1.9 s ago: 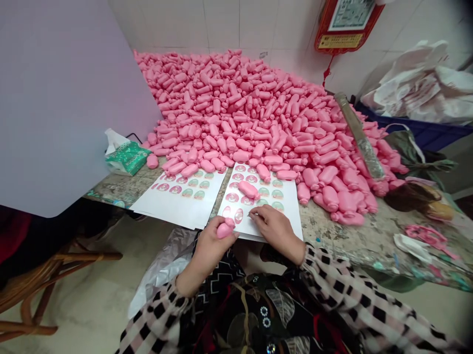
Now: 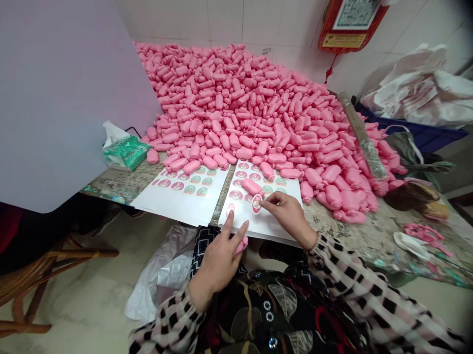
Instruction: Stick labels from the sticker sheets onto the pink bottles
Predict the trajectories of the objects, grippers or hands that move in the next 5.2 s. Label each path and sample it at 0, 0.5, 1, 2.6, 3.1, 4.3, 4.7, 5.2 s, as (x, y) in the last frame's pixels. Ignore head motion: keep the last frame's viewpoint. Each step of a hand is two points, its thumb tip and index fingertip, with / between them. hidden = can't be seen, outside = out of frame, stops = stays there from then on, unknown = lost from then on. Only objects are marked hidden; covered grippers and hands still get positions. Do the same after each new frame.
pink bottle: (242, 244) (248, 231) (249, 231) (182, 295) hidden hidden hidden hidden
pink bottle: (252, 187) (252, 187) (252, 187) (251, 187) (218, 272) (237, 236) stops
pink oval sticker: (256, 204) (253, 233) (251, 233) hidden hidden hidden hidden hidden
left hand: (244, 244)/(247, 224) (239, 206)/(258, 213) (241, 208)/(260, 213) (188, 297)/(189, 302) (230, 268)/(237, 259) (231, 237)/(239, 217) stops
right hand: (261, 201)/(266, 205) (261, 230)/(267, 233) (259, 230)/(264, 233) (260, 197)/(259, 188) (242, 260)/(224, 253) (240, 208)/(243, 211) (240, 210)/(240, 212) (236, 209)/(240, 212)

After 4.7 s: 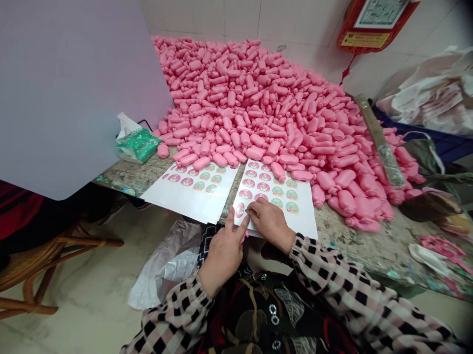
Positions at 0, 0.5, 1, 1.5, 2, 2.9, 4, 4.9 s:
pink bottle: (245, 236) (247, 235) (245, 237) (238, 234) (254, 234) (258, 237) hidden hidden
pink oval sticker: (239, 210) (239, 210) (241, 203) (253, 218) (253, 230) (256, 234) hidden hidden
left hand: (240, 238)/(248, 218) (240, 237)/(249, 215) (240, 237)/(249, 216) (232, 212)/(243, 215) (249, 207)/(264, 215) (270, 251)/(267, 226) unknown
right hand: (250, 210)/(249, 212) (246, 209)/(249, 212) (245, 202)/(249, 205) (261, 216)/(265, 218) (262, 228)/(265, 231) (268, 235)/(268, 228) (281, 200)/(279, 198) (271, 207)/(272, 215)

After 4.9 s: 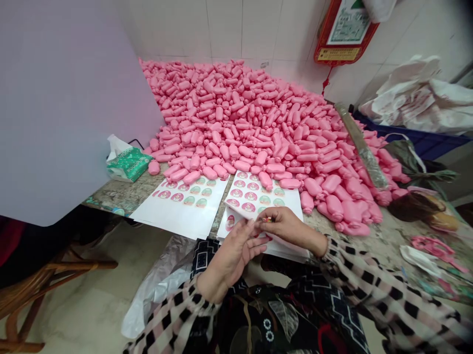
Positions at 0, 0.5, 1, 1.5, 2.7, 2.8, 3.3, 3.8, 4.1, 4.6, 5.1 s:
white sticker sheet: (265, 205) (261, 207) (257, 210) (231, 219) (174, 247) (163, 243) (172, 216) (180, 206) (181, 205) (183, 204) (187, 199)
left hand: (252, 222)/(255, 218) (255, 215)/(252, 207) (245, 222)/(240, 211) (217, 233)/(211, 217) (134, 277)/(127, 256) (127, 281)/(121, 260) (142, 242)/(141, 227) (157, 226)/(158, 215) (158, 226)/(157, 214) (162, 223)/(160, 211) (169, 214)/(163, 204)
right hand: (258, 220)/(261, 226) (257, 185)/(251, 178) (264, 180)/(261, 174) (264, 179)/(263, 175) (230, 178)/(229, 175) (219, 178)/(221, 175) (206, 177)/(212, 169) (202, 176)/(209, 166) (205, 170)/(211, 164) (210, 170)/(211, 167) unknown

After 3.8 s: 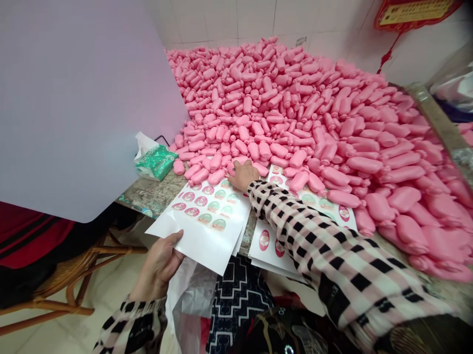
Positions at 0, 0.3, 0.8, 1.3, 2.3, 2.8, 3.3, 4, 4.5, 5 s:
pink bottle: hidden hidden hidden hidden (324, 212) (317, 235) (315, 231) (331, 248) (342, 229) (341, 235)
white sticker sheet: (205, 210) (207, 209) (209, 208) (213, 204) (214, 200) stops
left hand: (184, 233)/(184, 219) (184, 232)/(183, 218) (188, 229)/(185, 215) (195, 221)/(189, 208) (297, 223)/(298, 208) (320, 241)/(322, 228) (319, 235)/(319, 226) (357, 237)/(359, 245) (358, 242)/(353, 230) (362, 251)/(352, 226)
right hand: (229, 177)/(236, 165) (232, 171)/(238, 163) (238, 172)/(238, 167) unknown

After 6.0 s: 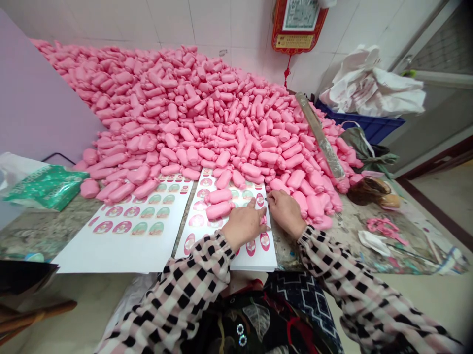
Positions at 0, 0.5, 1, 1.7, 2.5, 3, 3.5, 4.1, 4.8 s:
pink bottle: (263, 220) (264, 218) (263, 217) (263, 217) (241, 227) (241, 229) (243, 234) (242, 237) (231, 245)
pink oval sticker: (260, 200) (260, 200) (260, 200) (260, 198) (245, 227) (242, 231) (244, 233) (242, 237) (229, 245)
left hand: (270, 228)/(267, 212) (271, 229)/(268, 209) (270, 228)/(270, 211) (270, 228)/(266, 213) (229, 205)/(245, 211) (228, 208)/(247, 213) (247, 216)/(250, 212) (234, 215)/(254, 226) (235, 236)/(238, 238)
right hand: (271, 198)/(269, 199) (265, 196)/(267, 198) (268, 197)/(268, 199) (264, 196)/(267, 200) (253, 225)/(258, 228) (250, 228)/(254, 233) (252, 229)/(254, 230) (247, 225)/(246, 222) (237, 247)/(247, 214)

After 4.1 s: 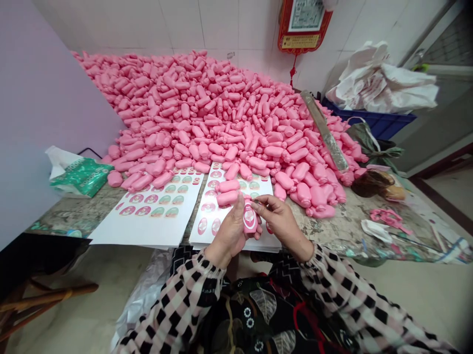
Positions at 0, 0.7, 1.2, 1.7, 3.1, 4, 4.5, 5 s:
pink bottle: (249, 219) (238, 226) outside hidden hidden hidden hidden hidden
pink bottle: (227, 199) (227, 199) (227, 199) (225, 200) (269, 226) (268, 225) (269, 225) (245, 220)
pink oval sticker: (249, 217) (238, 223) hidden hidden hidden hidden hidden hidden
pink oval sticker: hidden hidden (267, 205) (267, 205) (267, 205) (268, 205) (272, 197) (250, 219)
left hand: (242, 196)/(260, 208) (243, 213)/(246, 217) (167, 318)/(161, 327) unknown
right hand: (253, 205)/(253, 205) (245, 224)/(253, 198) (263, 216)/(261, 212) (239, 206)/(234, 200) (278, 203)/(277, 205) (272, 202)/(276, 205) (278, 194)/(280, 197) (258, 215)/(261, 217)

